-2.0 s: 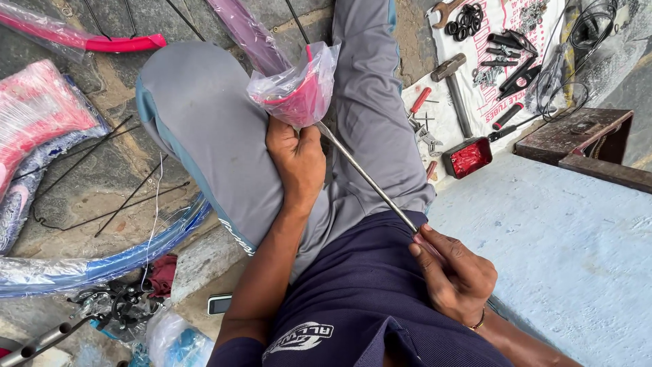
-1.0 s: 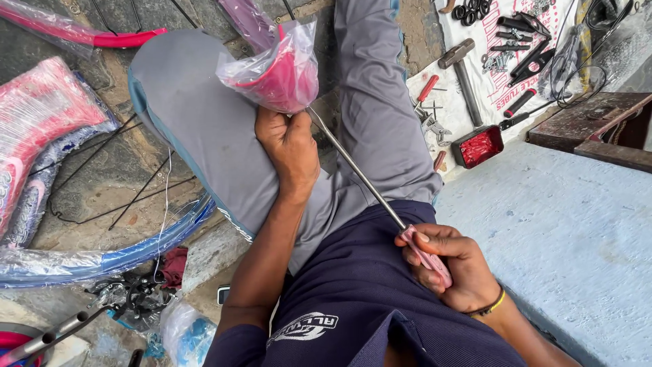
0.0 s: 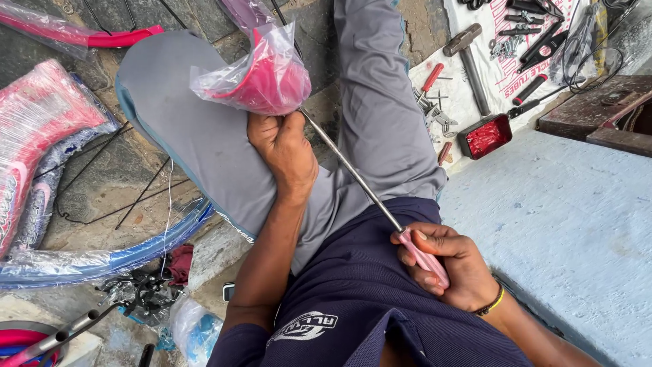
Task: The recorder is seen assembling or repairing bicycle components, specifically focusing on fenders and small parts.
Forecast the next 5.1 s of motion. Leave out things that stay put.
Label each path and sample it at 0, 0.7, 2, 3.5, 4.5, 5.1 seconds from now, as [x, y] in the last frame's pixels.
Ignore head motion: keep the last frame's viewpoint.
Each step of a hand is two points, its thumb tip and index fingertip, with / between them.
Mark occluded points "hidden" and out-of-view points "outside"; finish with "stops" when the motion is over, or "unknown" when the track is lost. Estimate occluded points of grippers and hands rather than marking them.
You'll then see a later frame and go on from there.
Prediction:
long pink fender with wire stays: [261, 61] [276, 66] [353, 30] outside hidden outside
short pink fender: [76, 36] [76, 36] [76, 36] outside outside outside
long screwdriver with pink handle: [375, 199] [377, 200] hidden hidden hidden [432, 141]
left hand: [298, 108]/[288, 89] [302, 103]/[295, 90] [138, 154]/[117, 107] outside outside outside
right hand: [420, 231]/[404, 236] [419, 237]/[404, 235] outside outside [425, 23]/outside outside

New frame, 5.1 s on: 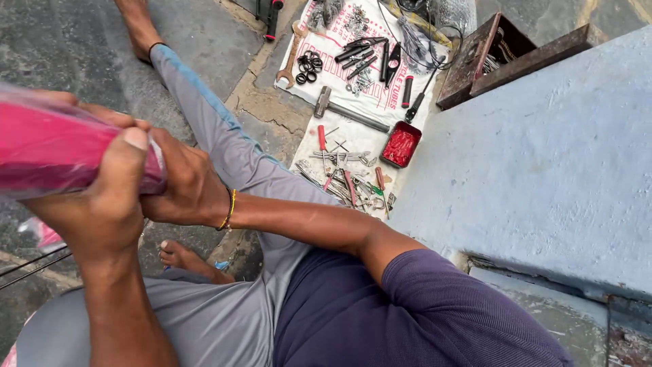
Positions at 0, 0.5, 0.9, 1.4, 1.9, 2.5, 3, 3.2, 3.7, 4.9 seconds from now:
long pink fender with wire stays: [143, 173] [199, 149] [215, 103] [355, 10] [349, 18] [324, 26] stops
short pink fender: [66, 148] [115, 94] [257, 35] outside [343, 6] hidden hidden hidden hidden hidden
left hand: [110, 143]/[51, 111] [194, 99]/[154, 62] [209, 106]/[171, 34] [136, 53]/[156, 3] [127, 52]/[152, 16] [191, 293]/[171, 296] outside outside outside [226, 324]/[226, 322]
right hand: [125, 192]/[132, 133] [179, 173]/[203, 128] [231, 90]/[238, 90] [362, 1]/[351, 6] [365, 26]/[357, 31] [281, 114]/[280, 96] [236, 186]/[226, 176] [243, 208]/[233, 200] [247, 211]/[238, 204] [256, 192]/[252, 187]

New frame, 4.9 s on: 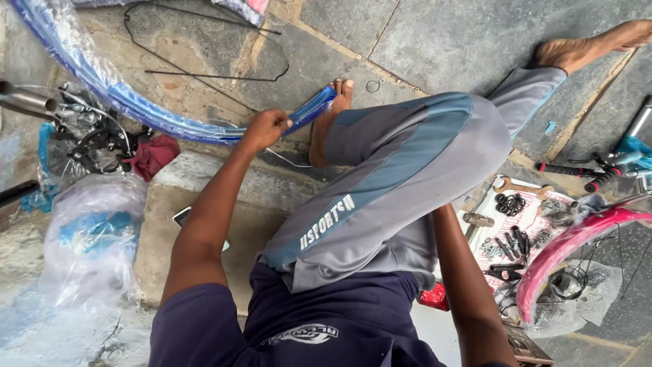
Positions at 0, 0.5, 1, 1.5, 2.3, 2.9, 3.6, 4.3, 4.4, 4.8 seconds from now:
blue fender in loose plastic sleeve: [143, 107] [179, 94] [236, 106] [238, 73] [327, 72] [640, 178] [563, 120] [570, 141] [583, 138] [592, 166]
blue fender wrapped in plastic: [132, 110] [136, 75] stops
thin white tie wire: [280, 156] [301, 155] [301, 155] [301, 155] hidden hidden hidden hidden hidden hidden
left hand: [290, 127]/[289, 125] [338, 100]/[336, 99] [364, 57]/[353, 53] [313, 29]/[296, 24] [293, 60]/[287, 46] outside [581, 27]/[562, 11] [578, 95]/[564, 63] [592, 122]/[580, 88] [610, 257]/[608, 228]
right hand: [431, 179]/[434, 174] [335, 102]/[341, 92] [343, 100]/[345, 86] [318, 92]/[325, 23] [388, 75]/[412, 52] outside/[638, 241] [491, 213]/[478, 208] [509, 223]/[552, 237] [484, 213]/[543, 216] [455, 209]/[487, 207]

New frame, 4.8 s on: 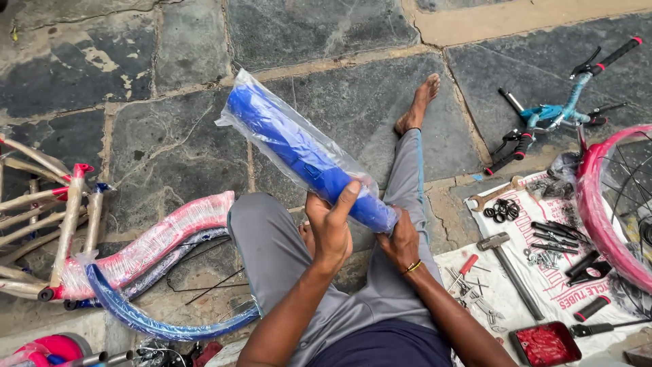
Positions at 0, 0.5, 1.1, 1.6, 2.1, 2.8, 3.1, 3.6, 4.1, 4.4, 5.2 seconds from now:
long screwdriver with pink handle: hidden hidden hidden [471, 306] [471, 306] [461, 306] [492, 212] [471, 188] [425, 250] [437, 260] [398, 260]
blue fender in loose plastic sleeve: [311, 163] [296, 167] [328, 156] [391, 199] [371, 174] [386, 182] [401, 194] [412, 215] [367, 204] [343, 210] [328, 212]
left hand: [353, 183]/[347, 173] [335, 189]/[328, 166] [367, 199]/[363, 191] [392, 249]/[386, 241] [384, 225]/[381, 215] [398, 220]/[394, 209] [410, 233]/[407, 226] [405, 241]/[404, 237] [366, 202]/[374, 215] [339, 202]/[351, 209] [319, 215]/[327, 223]
right hand: [377, 226]/[387, 207] [369, 234]/[380, 211] [386, 234]/[387, 199] [411, 145]/[405, 143] unknown

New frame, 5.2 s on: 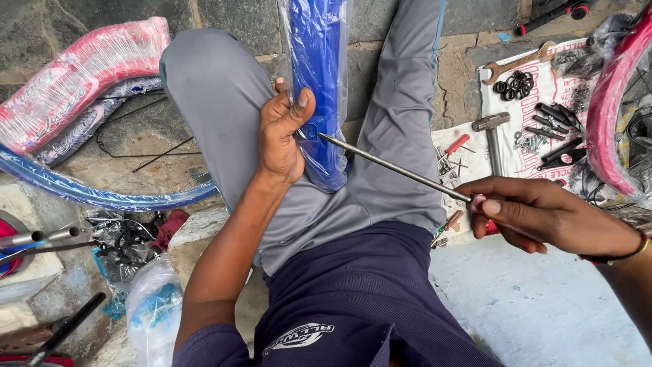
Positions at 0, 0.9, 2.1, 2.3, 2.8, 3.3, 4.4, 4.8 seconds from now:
long screwdriver with pink handle: [413, 175] [481, 172] [458, 242] stops
blue fender in loose plastic sleeve: [318, 92] [340, 87] [333, 85] [351, 66] [374, 92] [372, 85] [384, 81] [385, 75]
pliers with pink handles: [522, 187] [522, 187] [562, 193] [613, 190] [567, 131] [414, 158] [386, 174] [396, 174]
left hand: [304, 96]/[315, 109] [317, 53]/[334, 63] [309, 39]/[321, 39] [339, 34]/[347, 44] [374, 70]/[383, 88] [368, 84]/[369, 114] [380, 91]/[383, 120] [377, 89]/[377, 117]
right hand: [481, 205]/[453, 192] [476, 198]/[469, 191] [461, 196]/[458, 199] [475, 186]/[473, 190] [488, 135]/[466, 140] [466, 155]/[449, 139] [464, 155]/[450, 136] [467, 156]/[456, 135]

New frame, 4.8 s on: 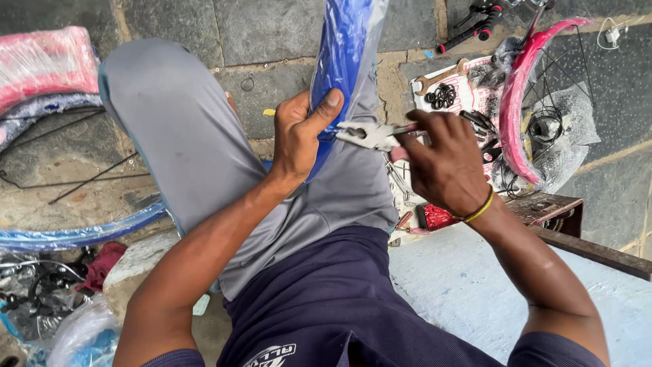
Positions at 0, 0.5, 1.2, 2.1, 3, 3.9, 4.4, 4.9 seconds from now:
blue fender in loose plastic sleeve: [341, 76] [322, 84] [378, 32] [392, 81] [390, 75] [452, 74] [399, 87] [315, 111]
pliers with pink handles: [382, 137] [369, 132] [478, 95] [546, 89] [489, 74] [506, 117] outside hidden
left hand: [335, 88]/[336, 116] [312, 66]/[328, 89] [370, 120]/[360, 87] [364, 107]/[371, 77] [364, 101]/[360, 83] [426, 149]/[407, 118] [362, 190]/[350, 160] [313, 182]/[311, 172]
right hand: [416, 150]/[405, 131] [354, 165]/[353, 148] [462, 120]/[467, 106] [553, 115]/[581, 47] [534, 69]/[548, 37] [489, 110]/[529, 61] [534, 14]/[537, 28] [380, 43]/[382, 53]

